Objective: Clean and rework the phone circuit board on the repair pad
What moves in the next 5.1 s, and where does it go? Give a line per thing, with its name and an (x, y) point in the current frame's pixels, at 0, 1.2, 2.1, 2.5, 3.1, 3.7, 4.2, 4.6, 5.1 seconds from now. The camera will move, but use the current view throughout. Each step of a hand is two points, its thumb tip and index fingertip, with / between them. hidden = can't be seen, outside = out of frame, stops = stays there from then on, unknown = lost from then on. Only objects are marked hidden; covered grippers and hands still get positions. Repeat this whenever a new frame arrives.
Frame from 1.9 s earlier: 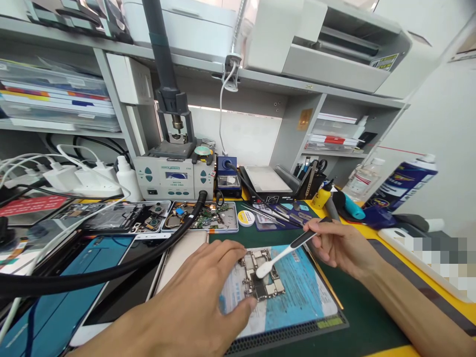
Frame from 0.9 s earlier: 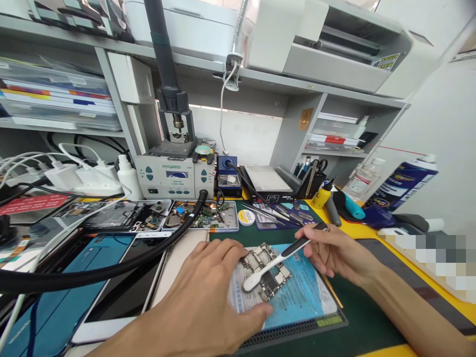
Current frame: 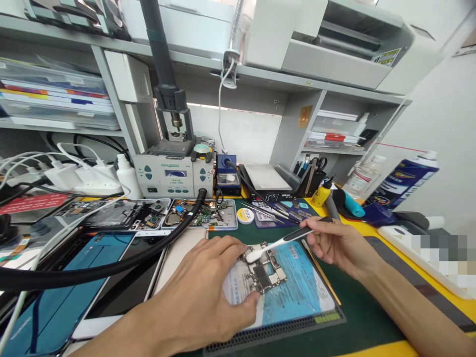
white and black toothbrush: (283, 241) (286, 248) (284, 247) (294, 245) (298, 248) (298, 255) (298, 251) (300, 255) (288, 255)
left hand: (252, 293)/(250, 259) (248, 292)/(250, 257) (248, 292)/(249, 257) (248, 292)/(249, 255) stops
right hand: (308, 224)/(303, 227) (307, 226)/(304, 232) (308, 224)/(304, 229) (313, 222)/(310, 227) (314, 221)/(313, 228) (315, 223)/(314, 230) (316, 225)/(314, 232) (314, 226)/(314, 233) (310, 227)/(306, 234)

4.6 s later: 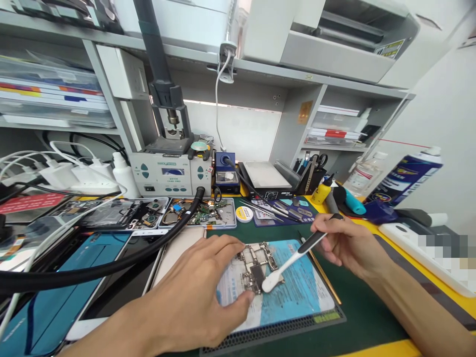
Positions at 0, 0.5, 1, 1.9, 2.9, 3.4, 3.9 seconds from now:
white and black toothbrush: (299, 254) (287, 254) (287, 240) (282, 245) (289, 251) (289, 255) (291, 257)
right hand: (314, 224)/(314, 231) (309, 225)/(305, 232) (311, 220)/(306, 225) (309, 224)/(302, 229) (311, 226)/(309, 234) stops

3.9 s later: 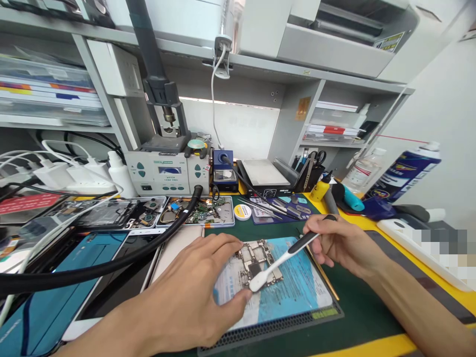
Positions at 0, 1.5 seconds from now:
right hand: (307, 224)/(308, 234) (314, 218)/(313, 225)

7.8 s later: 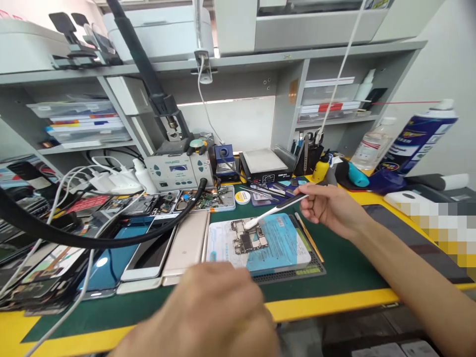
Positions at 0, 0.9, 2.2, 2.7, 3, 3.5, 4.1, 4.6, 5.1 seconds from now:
white and black toothbrush: (278, 208) (264, 203) (255, 201) (258, 199) (277, 196) (340, 161) (297, 156) (284, 197) (272, 191)
left hand: (264, 326)/(261, 355) (234, 249)/(240, 219) (235, 248)/(238, 218) (235, 248)/(236, 213) (234, 248)/(236, 214) (231, 244)/(235, 217) (231, 246)/(235, 219) (231, 247)/(236, 220) (235, 247)/(238, 221)
right hand: (299, 189)/(298, 193) (295, 189)/(294, 197) (287, 192)/(284, 199) (290, 191)/(287, 196) (310, 182)/(311, 188) (359, 159)/(347, 160) (304, 175)/(299, 173) (293, 186)/(293, 182) (300, 219)/(302, 219)

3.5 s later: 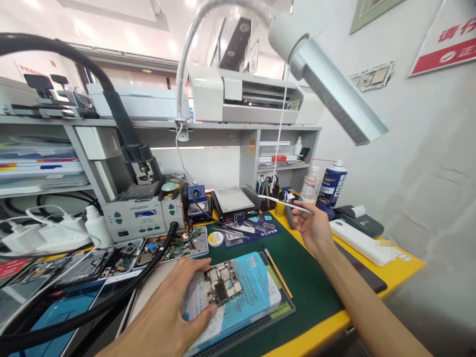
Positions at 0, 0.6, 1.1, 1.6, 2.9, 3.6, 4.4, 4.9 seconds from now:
white and black toothbrush: (287, 204) (258, 203) (253, 236) (242, 233) stops
gold precision knife: (279, 274) (279, 274) (279, 274) (278, 274) (233, 243) (234, 243) (239, 247) (238, 248)
right hand: (301, 199)/(294, 199) (266, 215)/(263, 212) (259, 223)/(259, 219) (269, 255)/(270, 253) (233, 257)/(244, 266) (224, 258)/(236, 267) (225, 263)/(233, 273) (224, 266)/(232, 272)

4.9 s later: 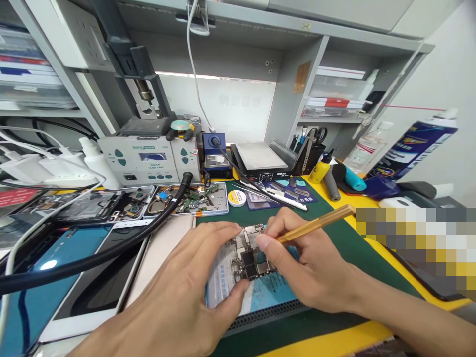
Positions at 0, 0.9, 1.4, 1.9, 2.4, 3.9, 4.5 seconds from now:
gold precision knife: (309, 227) (304, 231) (289, 221) (283, 224) (284, 225) (296, 221) (296, 221)
right hand: (260, 239)/(271, 250) (260, 246)/(271, 258) (254, 236)/(266, 240) (249, 246)/(264, 242) (250, 246)/(264, 244) (256, 239)/(274, 241) (258, 241)/(275, 243)

